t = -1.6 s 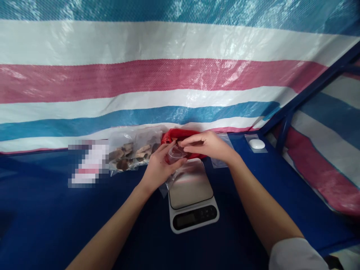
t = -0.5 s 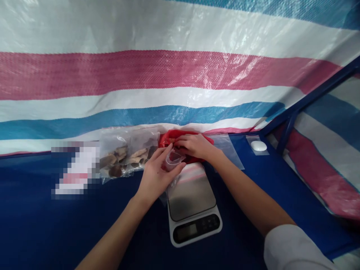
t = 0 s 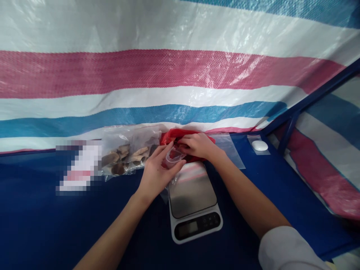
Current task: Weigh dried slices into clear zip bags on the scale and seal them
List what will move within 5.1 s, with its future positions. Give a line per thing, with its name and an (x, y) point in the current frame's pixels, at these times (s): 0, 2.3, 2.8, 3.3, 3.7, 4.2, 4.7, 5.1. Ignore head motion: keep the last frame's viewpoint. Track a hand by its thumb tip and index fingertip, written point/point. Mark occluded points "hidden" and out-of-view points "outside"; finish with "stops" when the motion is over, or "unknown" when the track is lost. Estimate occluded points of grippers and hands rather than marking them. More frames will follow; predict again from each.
left hand: (184, 161)/(177, 144) (182, 160)/(175, 143) (181, 161)/(173, 143) (180, 160)/(173, 142) (182, 161)/(174, 143) (187, 166)/(179, 145) (188, 168)/(179, 144) (183, 164)/(176, 144)
right hand: (180, 148)/(178, 144) (186, 147)/(178, 144) (170, 146)/(169, 145) unknown

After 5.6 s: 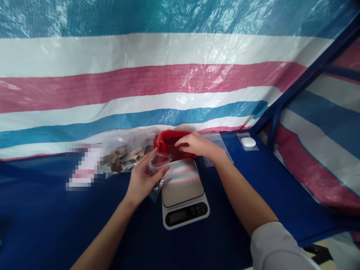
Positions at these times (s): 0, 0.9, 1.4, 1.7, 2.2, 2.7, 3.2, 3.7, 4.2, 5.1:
clear zip bag of dried slices: (157, 175) (163, 181) (179, 177) (182, 176) (185, 174) (183, 170) (183, 170) (183, 170) (183, 170) (187, 177)
left hand: (167, 166)/(159, 148) (174, 173)/(165, 149) (173, 186)/(168, 164) (170, 189)/(168, 170) (170, 187)/(171, 169) (156, 191)/(156, 174) (158, 190)/(157, 172) (159, 190)/(157, 172) (156, 188)/(155, 173) (176, 182)/(177, 169)
right hand: (181, 148)/(173, 148) (171, 172)/(166, 175) (194, 173)/(193, 168) (202, 172)/(199, 167) (208, 173)/(205, 169) (209, 173)/(207, 161) (209, 174)/(206, 161) (209, 174)/(207, 161) (212, 171)/(208, 160) (205, 176)/(204, 168)

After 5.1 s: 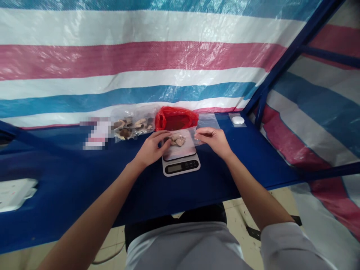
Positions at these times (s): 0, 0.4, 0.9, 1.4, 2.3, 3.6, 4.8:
clear zip bag of dried slices: (181, 140) (178, 138) (175, 135) (175, 136) stops
left hand: (172, 141)/(173, 135) (183, 124)/(185, 122) (170, 119)/(170, 122) (168, 117)/(168, 122) (163, 126)/(163, 129) (162, 126)/(161, 127) (166, 123)/(165, 124)
right hand: (195, 137)/(195, 133) (190, 127)/(187, 124) (184, 117)/(183, 113) (184, 119)/(183, 120) (182, 124)/(182, 126) (182, 122)/(182, 127) (184, 120)/(184, 123)

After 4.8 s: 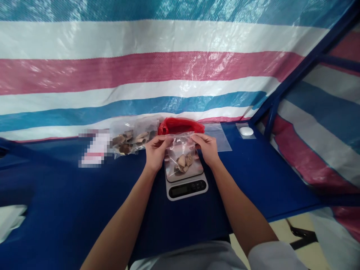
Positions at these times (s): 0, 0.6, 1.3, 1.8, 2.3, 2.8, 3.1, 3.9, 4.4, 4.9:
left hand: (172, 138)/(171, 139) (173, 139)/(172, 140) (173, 141)/(172, 141) (172, 141)/(170, 144) (176, 142)/(176, 143) (179, 144)/(178, 143) stops
right hand: (192, 136)/(191, 137) (187, 134)/(186, 139) (190, 138)/(188, 144) (188, 139)/(187, 146) (186, 141)/(184, 146) (184, 144)/(182, 146) (184, 144)/(183, 143) (186, 141)/(185, 142) (185, 142)/(183, 144) (184, 144)/(182, 145)

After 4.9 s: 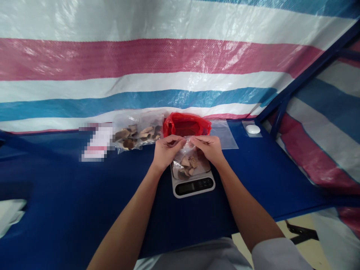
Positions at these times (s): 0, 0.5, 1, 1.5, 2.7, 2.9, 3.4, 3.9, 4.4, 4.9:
clear zip bag of dried slices: (187, 157) (187, 158) (188, 158) (188, 156) (186, 155) (186, 155) (187, 155) (188, 154) (185, 154) (177, 141)
left hand: (187, 141)/(185, 141) (187, 141)/(185, 141) (185, 141)/(184, 143) (184, 139)/(183, 141) (182, 138)/(181, 139) (181, 137)/(181, 139) (182, 137)/(182, 139) (183, 137)/(181, 140) (181, 137)/(181, 137) (164, 122)/(168, 129)
right hand: (191, 140)/(188, 141) (191, 140)/(189, 140) (191, 140)/(190, 139) (190, 140)/(190, 139) (194, 136)/(193, 142) (194, 135)/(192, 141) (194, 135)/(191, 137) (195, 135)/(192, 137) (194, 135)/(191, 136) (184, 138)/(182, 135)

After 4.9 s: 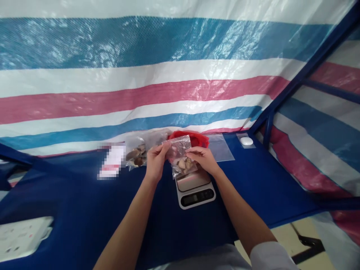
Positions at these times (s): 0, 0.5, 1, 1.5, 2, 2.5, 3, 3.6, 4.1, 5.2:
clear zip bag of dried slices: (181, 156) (165, 140) (152, 141) (148, 141) (150, 146) stops
left hand: (170, 143)/(173, 148) (137, 147)/(140, 144) (138, 155)/(141, 148) (139, 152)/(141, 147) (140, 151)/(143, 145) (141, 150)/(143, 144) (163, 169)/(164, 161) (169, 178)/(168, 165) stops
right hand: (186, 155)/(185, 152) (169, 137)/(168, 137) (153, 135)/(152, 136) (151, 142)/(148, 137) (147, 150)/(149, 142) (156, 148)/(155, 143) (208, 157)/(204, 152) (211, 167)/(208, 158) stops

